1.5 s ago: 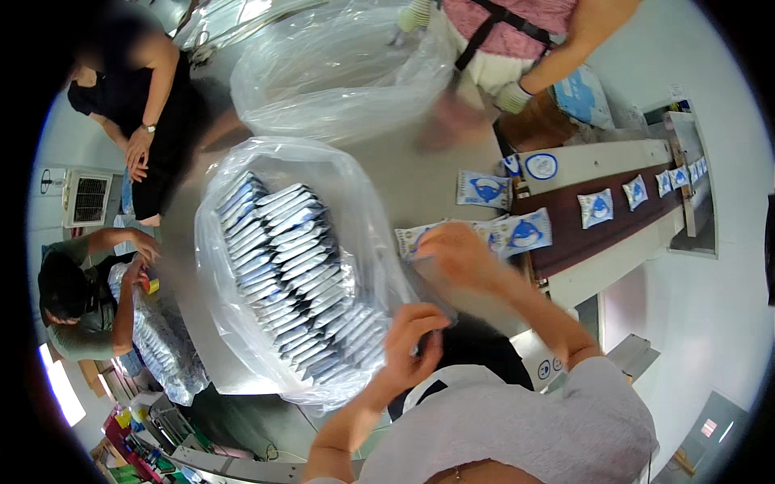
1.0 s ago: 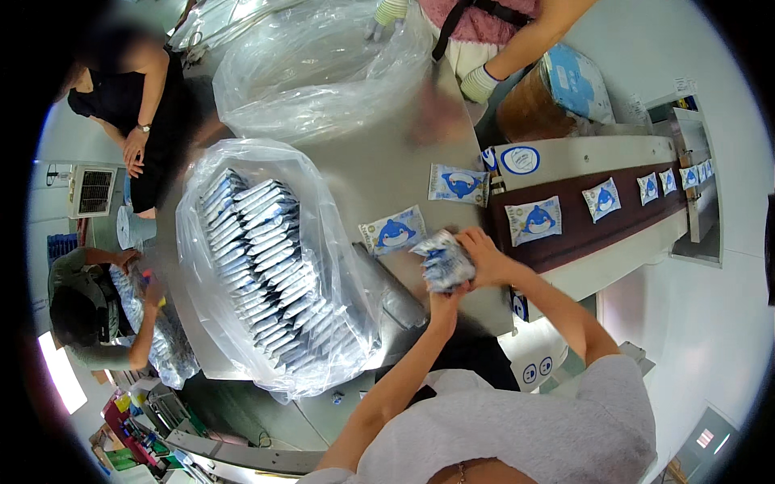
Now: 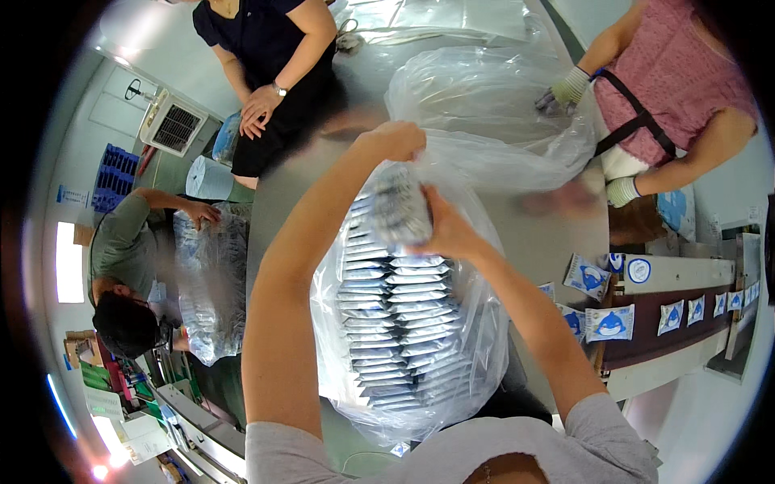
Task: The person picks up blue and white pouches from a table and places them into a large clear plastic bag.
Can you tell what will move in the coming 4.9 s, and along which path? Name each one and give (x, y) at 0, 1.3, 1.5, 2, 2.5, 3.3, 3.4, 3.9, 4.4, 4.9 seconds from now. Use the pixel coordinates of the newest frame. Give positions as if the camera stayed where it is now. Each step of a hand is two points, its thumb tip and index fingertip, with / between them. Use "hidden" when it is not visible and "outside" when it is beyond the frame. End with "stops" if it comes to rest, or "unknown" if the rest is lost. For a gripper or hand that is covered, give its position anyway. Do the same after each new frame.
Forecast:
large clear plastic bag of pouches: (409, 296) (399, 296) (399, 296) (399, 296) (399, 296) (399, 296) (399, 296) (404, 281) (393, 322) (391, 309)
stack of blue and white pouches: hidden (570, 324) (570, 324) (579, 315) (539, 332) (555, 372) (552, 375) (521, 372) (400, 390) hidden
left hand: (410, 160)/(421, 151) (438, 336)/(460, 312) (513, 419)/(524, 415) (555, 360)/(550, 351) (551, 335)/(535, 332) (544, 396)/(546, 359) (527, 407)/(528, 379) (371, 402)/(355, 398) (352, 434)/(346, 425) (338, 450)/(318, 440)
right hand: (424, 244)/(426, 189) (422, 356)/(421, 341) (537, 387)/(537, 381) (613, 322)/(613, 302) (553, 352)/(558, 309) (549, 389)/(567, 356) (550, 392)/(572, 360) (505, 402)/(517, 353) (398, 399)/(381, 382) (392, 416)/(372, 395)

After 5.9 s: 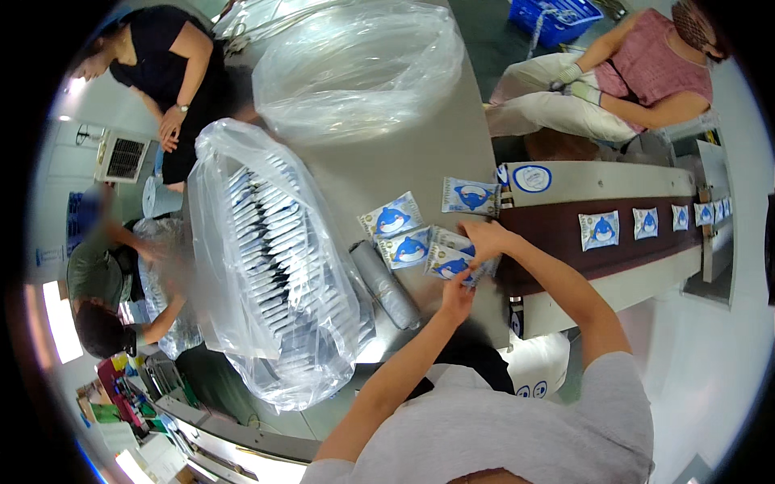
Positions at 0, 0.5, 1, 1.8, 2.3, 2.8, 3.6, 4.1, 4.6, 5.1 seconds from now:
large clear plastic bag of pouches: (276, 264) (276, 264) (276, 264) (259, 280) (271, 265) (271, 265) (271, 265) (271, 265) (269, 268) (291, 255)
stack of blue and white pouches: (451, 254) (422, 259) (443, 267) (296, 323) hidden hidden hidden hidden hidden hidden
stack of blue and white pouches: hidden hidden hidden hidden (455, 246) (455, 246) (465, 263) (406, 249) (261, 302) hidden
left hand: (466, 273)/(464, 268) (411, 314)/(413, 304) (250, 336)/(210, 323) (193, 348)/(188, 343) (400, 371)/(401, 361) (416, 341)/(419, 331) (471, 280)/(467, 271) (271, 340)/(251, 314) (176, 305)/(163, 285) (310, 393)/(309, 392)
right hand: (475, 274)/(466, 240) (443, 275)/(426, 240) (431, 300)/(441, 259) (296, 354)/(266, 327) (416, 300)/(408, 291) (616, 224)/(611, 212) (482, 280)/(470, 249) (436, 273)/(431, 225) (275, 303)/(239, 277) (411, 275)/(419, 274)

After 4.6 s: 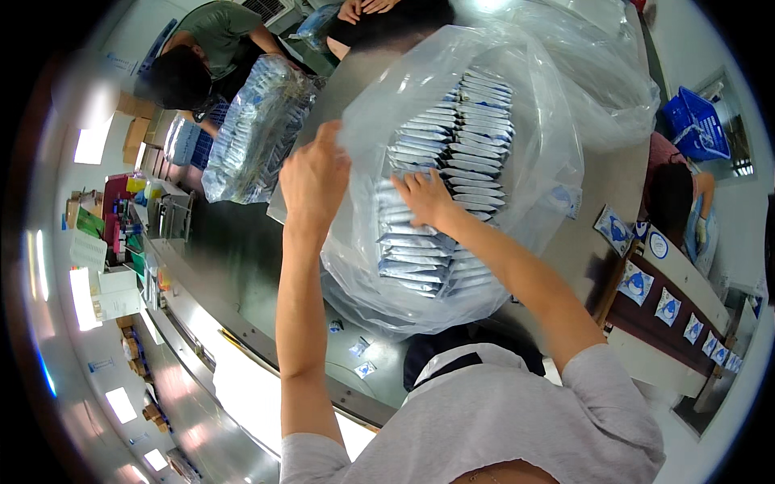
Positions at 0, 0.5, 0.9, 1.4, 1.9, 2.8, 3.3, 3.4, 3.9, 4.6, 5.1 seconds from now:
large clear plastic bag of pouches: (451, 181) (424, 176) (445, 172) stops
stack of blue and white pouches: hidden (582, 255) (582, 255) (582, 255) (595, 266) (557, 207) (607, 191) (562, 177) (418, 163) hidden hidden
left hand: (332, 157)/(330, 123) (369, 320)/(367, 318) (526, 282)/(526, 255) (518, 291)/(526, 256) (562, 299)/(560, 285) (592, 292)/(597, 281) (358, 139)/(366, 80) (333, 128)/(335, 82) (297, 165)/(291, 134) (498, 309)/(497, 307) (527, 313)/(526, 307)
right hand: (415, 216)/(395, 169) (561, 262)/(564, 263) (535, 310)/(539, 310) (666, 308)/(668, 303) (624, 289)/(627, 269) (573, 224)/(563, 188) (606, 215)/(606, 175) (570, 213)/(572, 152) (397, 186)/(401, 136) (641, 303)/(645, 295) (662, 314)/(667, 300)

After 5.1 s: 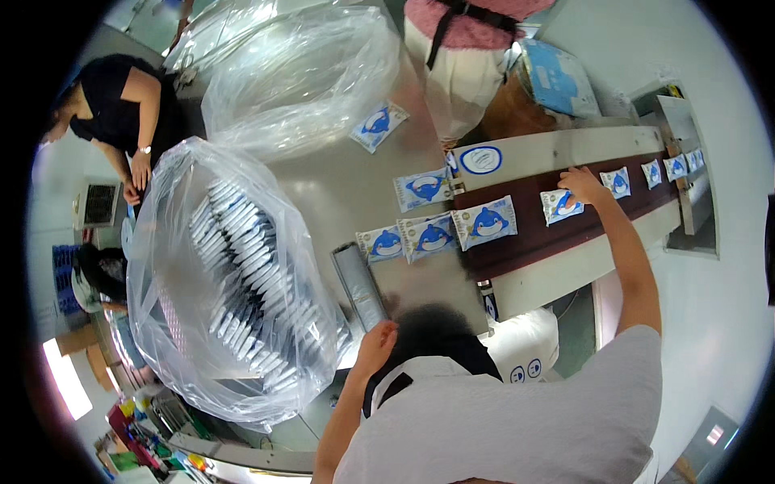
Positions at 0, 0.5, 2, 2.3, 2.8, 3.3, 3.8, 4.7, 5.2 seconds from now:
large clear plastic bag of pouches: (236, 288) (236, 288) (232, 282) (233, 284) (233, 284) (233, 284) (233, 284) (233, 284) (255, 272)
stack of blue and white pouches: (426, 237) (427, 248) (211, 263) (195, 277) hidden hidden hidden hidden hidden
stack of blue and white pouches: hidden hidden hidden hidden (417, 232) (417, 232) (417, 232) (378, 247) (224, 229)
left hand: (394, 333)/(394, 327) (437, 261)/(437, 257) (131, 258)/(128, 247) (132, 357)/(120, 345) (293, 366)/(273, 357) (420, 333)/(414, 314) (426, 315)/(422, 304) (406, 316)/(406, 296) (137, 247)/(127, 239)
right hand: (566, 204)/(561, 186) (442, 262)/(429, 228) (220, 282)/(198, 263) (215, 262)/(200, 237) (410, 321)/(413, 313) (512, 215)/(507, 210) (564, 198)/(559, 183) (388, 257)/(372, 224) (244, 244)/(218, 195)

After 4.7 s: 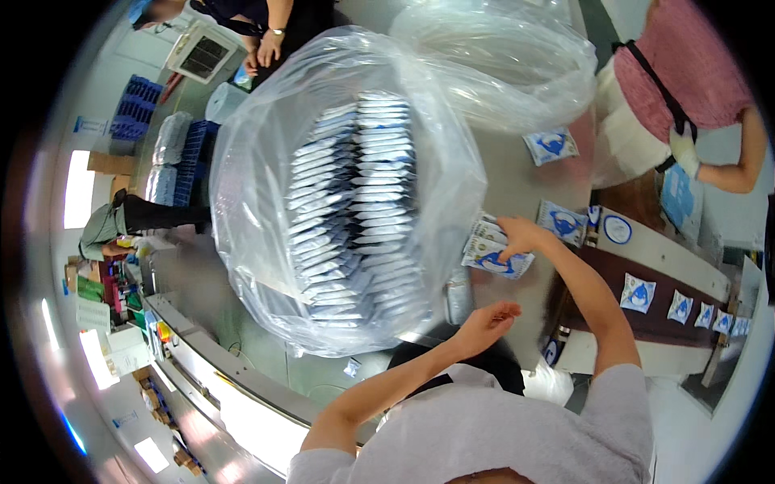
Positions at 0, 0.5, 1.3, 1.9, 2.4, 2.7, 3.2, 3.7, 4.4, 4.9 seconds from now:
large clear plastic bag of pouches: (345, 194) (362, 198) (345, 194) (345, 194) (345, 194) (345, 194) (345, 194) (345, 194) (349, 206) (345, 228)
stack of blue and white pouches: (496, 247) (390, 143) hidden hidden hidden hidden hidden hidden hidden hidden
stack of blue and white pouches: hidden hidden hidden (526, 252) (526, 252) (526, 252) (537, 261) (507, 250) (454, 212) (414, 284)
left hand: (508, 324)/(517, 307) (265, 100)/(258, 86) (377, 349)/(391, 324) (473, 289)/(480, 249) (472, 291)/(479, 253) (471, 291)/(478, 254) (535, 295)/(531, 288) (520, 282)/(517, 274) (443, 337)/(423, 318) (455, 361)/(454, 347)
right hand: (504, 262)/(502, 224) (413, 172)/(411, 109) (492, 227)/(495, 228) (490, 323)/(499, 319) (626, 279)/(626, 274) (663, 300)/(666, 284) (564, 276)/(565, 250) (520, 270)/(517, 231) (441, 256)/(441, 225) (422, 323)/(385, 300)

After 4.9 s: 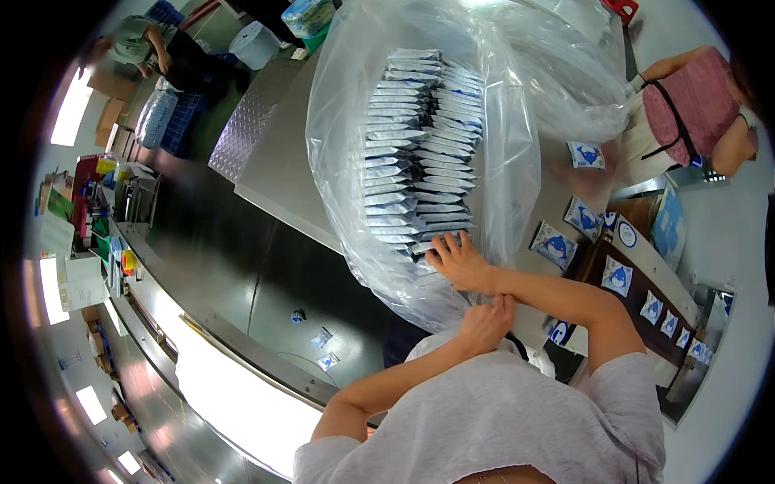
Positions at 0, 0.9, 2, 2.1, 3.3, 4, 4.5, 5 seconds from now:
stack of blue and white pouches: hidden (585, 253) (558, 254) (557, 257) (444, 249) hidden hidden hidden
left hand: (499, 318)/(500, 303) (444, 252)/(441, 243) (435, 267)/(434, 251) (436, 267)/(435, 251) (463, 291)/(453, 259) (441, 200)/(435, 185) (445, 212)/(434, 194) (440, 212)/(427, 194)
right hand: (455, 283)/(428, 251) (540, 280)/(541, 272) (562, 266)/(561, 233) (561, 270)/(562, 236) (468, 227)/(456, 172) (431, 247)/(433, 224) (516, 292)/(517, 290) (638, 282)/(641, 275)

